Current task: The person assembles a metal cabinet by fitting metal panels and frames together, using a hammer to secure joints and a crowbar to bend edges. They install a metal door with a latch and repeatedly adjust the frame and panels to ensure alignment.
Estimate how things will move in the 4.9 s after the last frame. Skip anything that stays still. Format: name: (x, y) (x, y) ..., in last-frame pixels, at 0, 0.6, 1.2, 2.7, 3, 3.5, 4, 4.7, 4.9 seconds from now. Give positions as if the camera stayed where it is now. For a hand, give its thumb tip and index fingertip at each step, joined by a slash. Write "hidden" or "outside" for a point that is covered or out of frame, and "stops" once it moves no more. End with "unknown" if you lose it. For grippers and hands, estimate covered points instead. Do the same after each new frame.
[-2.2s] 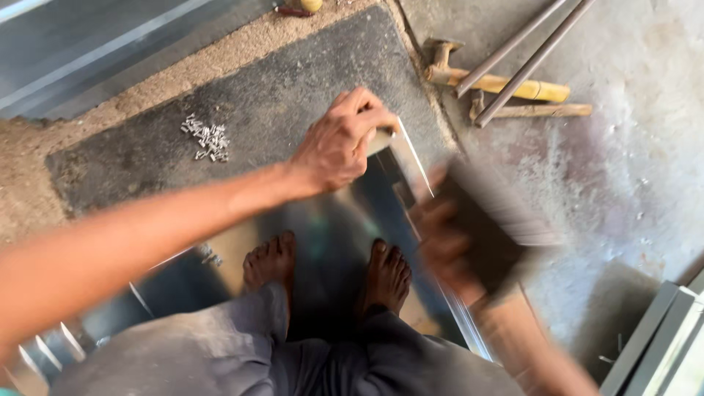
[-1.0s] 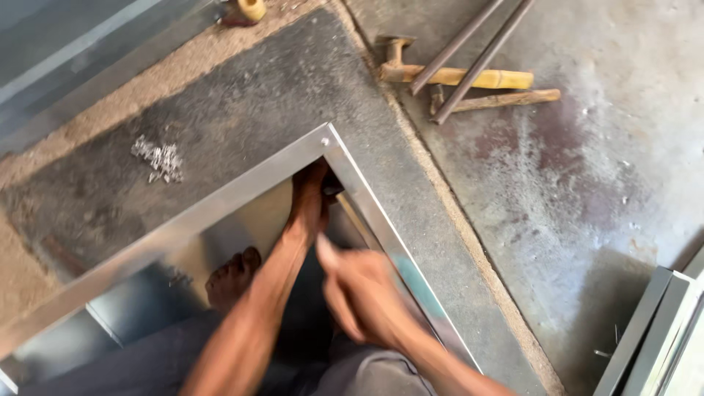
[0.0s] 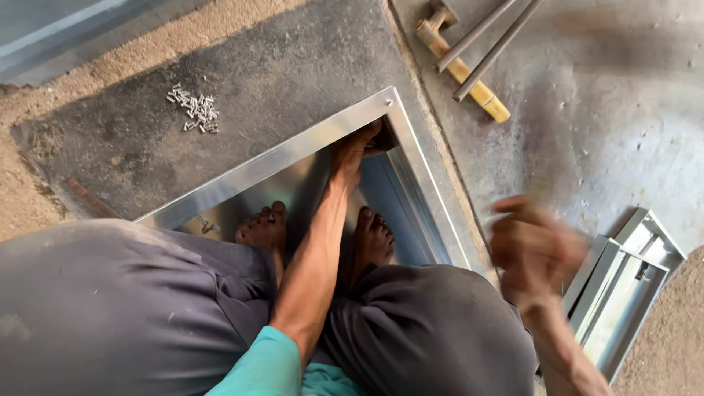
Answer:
dark steel block with holes: (381, 137) (387, 137) (388, 133) (333, 163) (307, 179) stops
small hammer with brown wooden handle: hidden hidden (491, 162) (399, 39) (259, 96) (241, 132) stops
large open sheet-metal box: (330, 225) (330, 225) (330, 225) (330, 225) (330, 225) (330, 225) (251, 273) (251, 280) (249, 293)
left hand: (376, 125)/(372, 114) (377, 115)/(375, 108) (376, 122)/(373, 110) (344, 189)/(318, 141) (216, 225)/(213, 220) (148, 293)/(15, 280) (131, 296)/(20, 273) (127, 280)/(40, 261) (124, 278)/(35, 265)
right hand: (519, 211)/(486, 216) (516, 199)/(502, 220) (476, 209)/(476, 233) (459, 49)/(456, 40) (270, 87)/(273, 79) (114, 120)/(120, 113) (107, 242)/(94, 240) (98, 255)/(78, 252) (195, 250)/(191, 215)

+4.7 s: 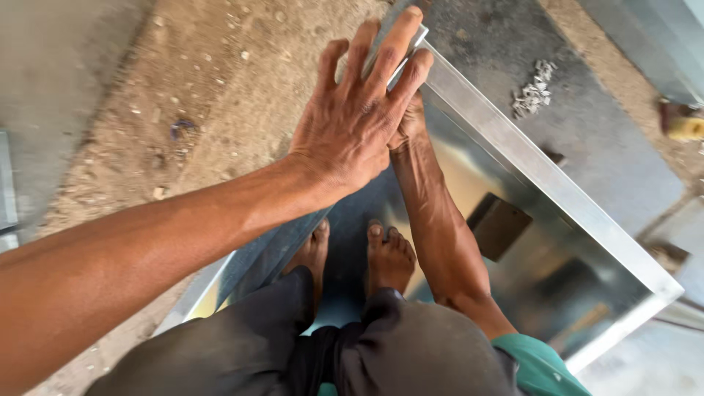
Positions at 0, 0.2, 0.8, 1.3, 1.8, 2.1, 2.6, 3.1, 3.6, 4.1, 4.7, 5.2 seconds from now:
dark steel block with holes: (498, 227) (498, 227) (445, 173) (390, 106) (399, 119) hidden hidden hidden hidden hidden hidden hidden
small hammer with brown wooden handle: (553, 157) (553, 157) (553, 157) (553, 157) (553, 157) (580, 173) (571, 155) (553, 121) (522, 109) outside outside outside
large open sheet-metal box: (424, 236) (418, 244) (412, 246) (448, 254) (411, 231) stops
left hand: (383, 122)/(419, 50) (398, 125)/(430, 54) (411, 138)/(425, 54) (403, 141)/(429, 77) (387, 107)/(382, 85) (374, 109)/(383, 86) (358, 94)/(384, 49) (380, 98)/(383, 102) (379, 96)/(382, 100) (375, 88)/(380, 89) (372, 77)/(374, 82) (341, 90)/(363, 70)
right hand: (385, 77)/(372, 53) (408, 160)/(425, 134) (461, 172)/(446, 154) (406, 93)/(377, 76) (398, 153)/(395, 109) (574, 191)/(581, 181) (582, 200)/(586, 200) (581, 217)/(555, 205) (571, 200)/(559, 224) outside outside/(644, 230) outside/(670, 212)

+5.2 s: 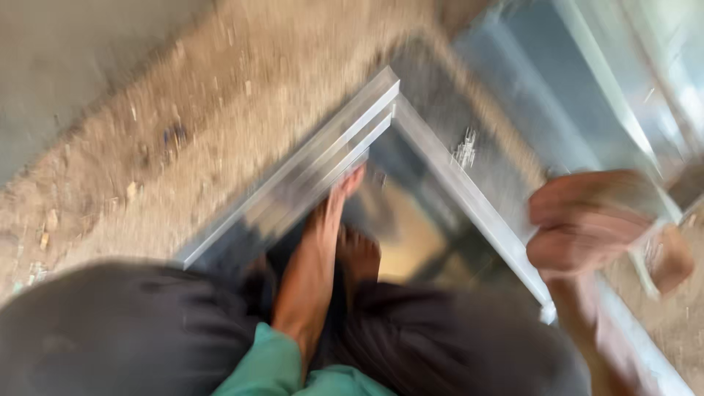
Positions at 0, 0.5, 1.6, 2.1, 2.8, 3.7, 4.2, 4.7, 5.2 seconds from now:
dark steel block with holes: hidden (363, 179) (315, 214) hidden hidden hidden hidden (311, 214) (148, 334)
small hammer with brown wooden handle: (616, 196) (504, 94) (159, 176) (139, 230) (139, 230) (139, 230) (139, 230) (139, 230) (146, 223)
large open sheet-metal box: (368, 247) (368, 247) (368, 247) (297, 322) outside outside outside (259, 341) (259, 341)
left hand: (323, 128)/(342, 116) (358, 163)/(342, 153) outside outside outside (109, 388)/outside outside (277, 206)/(281, 200) (119, 329)/(116, 290)
right hand: (557, 212)/(522, 208) (511, 111)/(498, 97) (192, 157)/(191, 156) (188, 268)/(158, 256) (122, 393)/outside (135, 345)/(119, 355) (190, 264)/(177, 282) (301, 218)/(310, 198) (151, 224)/(135, 210)

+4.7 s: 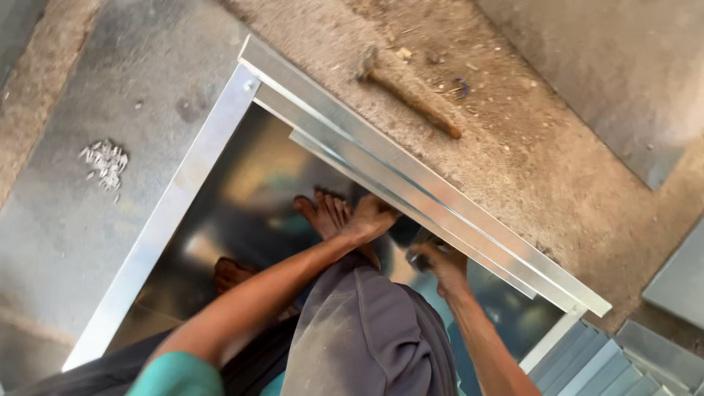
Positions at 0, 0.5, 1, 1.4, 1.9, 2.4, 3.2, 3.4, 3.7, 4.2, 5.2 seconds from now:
dark steel block with holes: (424, 253) (279, 121) (297, 106) (310, 94) (309, 88) (298, 104) (284, 125) (238, 177) (216, 221) stops
small hammer with brown wooden handle: (407, 96) (397, 97) (419, 87) (350, 119) (633, 89) (428, 15) (59, 96) (142, 151) (131, 174) stops
large open sheet-metal box: (313, 259) (313, 259) (313, 259) (313, 259) (313, 259) (313, 259) (313, 259) (313, 259) (313, 259) (265, 270) (249, 278)
left hand: (407, 207)/(404, 203) (265, 79)/(307, 67) (262, 44)/(301, 35) (267, 36)/(308, 34) (259, 23)/(303, 27) (256, 21)/(302, 31) (236, 122)/(264, 141) (204, 179)/(223, 186) (121, 360)/(131, 356) (144, 362)/outside (146, 359)/(56, 384)
right hand: (409, 238)/(415, 234) (396, 103)/(404, 82) (454, 167)/(444, 165) (419, 175)/(424, 190) (439, 145)/(464, 146) (417, 146)/(420, 155) (183, 65)/(259, 34) (174, 110)/(188, 70) (96, 227)/(89, 214) (140, 346)/(139, 345) (126, 301)/(126, 306)

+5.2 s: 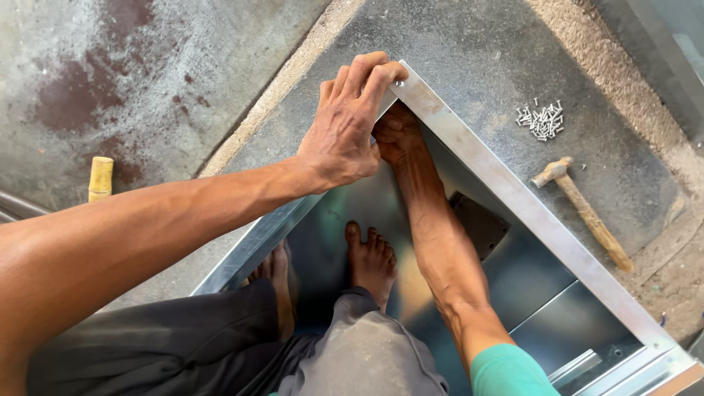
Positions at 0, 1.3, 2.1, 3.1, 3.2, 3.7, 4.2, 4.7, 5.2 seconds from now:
dark steel block with holes: (480, 225) (425, 200) hidden hidden hidden hidden hidden hidden (404, 150)
small hammer with brown wooden handle: (584, 212) (584, 212) (584, 212) (585, 87) outside (524, 109) (682, 182) outside outside
large open sheet-metal box: (435, 270) (438, 287) (399, 266) stops
left hand: (368, 143)/(403, 79) (387, 144)/(414, 84) (342, 133)/(359, 110) (376, 110)/(389, 106) (376, 114)/(385, 116) (379, 111)/(392, 110) (378, 108)/(394, 103) (370, 104)/(390, 94) (381, 134)/(383, 130)
right hand: (387, 88)/(379, 85) (445, 181)/(439, 158) (398, 181)/(398, 153) (586, 214)/(568, 234) outside/(687, 231) (559, 195)/(550, 214) (633, 176)/(591, 199) outside/(667, 223) (606, 42)/outside

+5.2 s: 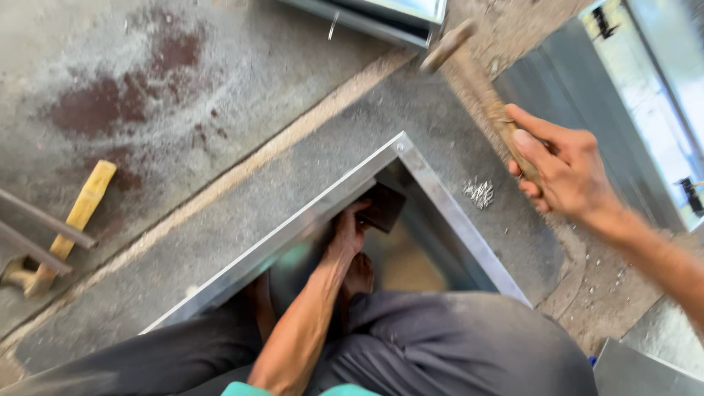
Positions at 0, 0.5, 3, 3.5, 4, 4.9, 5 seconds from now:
dark steel block with holes: (381, 207) (131, 282) (11, 270) stops
small hammer with brown wooden handle: (489, 112) (316, 107) (113, 248) stops
large open sheet-metal box: (357, 286) (357, 286) (270, 304) hidden hidden (284, 329) (282, 326)
left hand: (364, 192)/(363, 190) (126, 319)/(127, 250) (331, 192)/(322, 198) (151, 65)/(205, 97) (156, 125)/(207, 139) (362, 234)/(358, 224) (363, 227)/(359, 225)
right hand: (521, 154)/(509, 125) (339, 107)/(358, 107) unknown

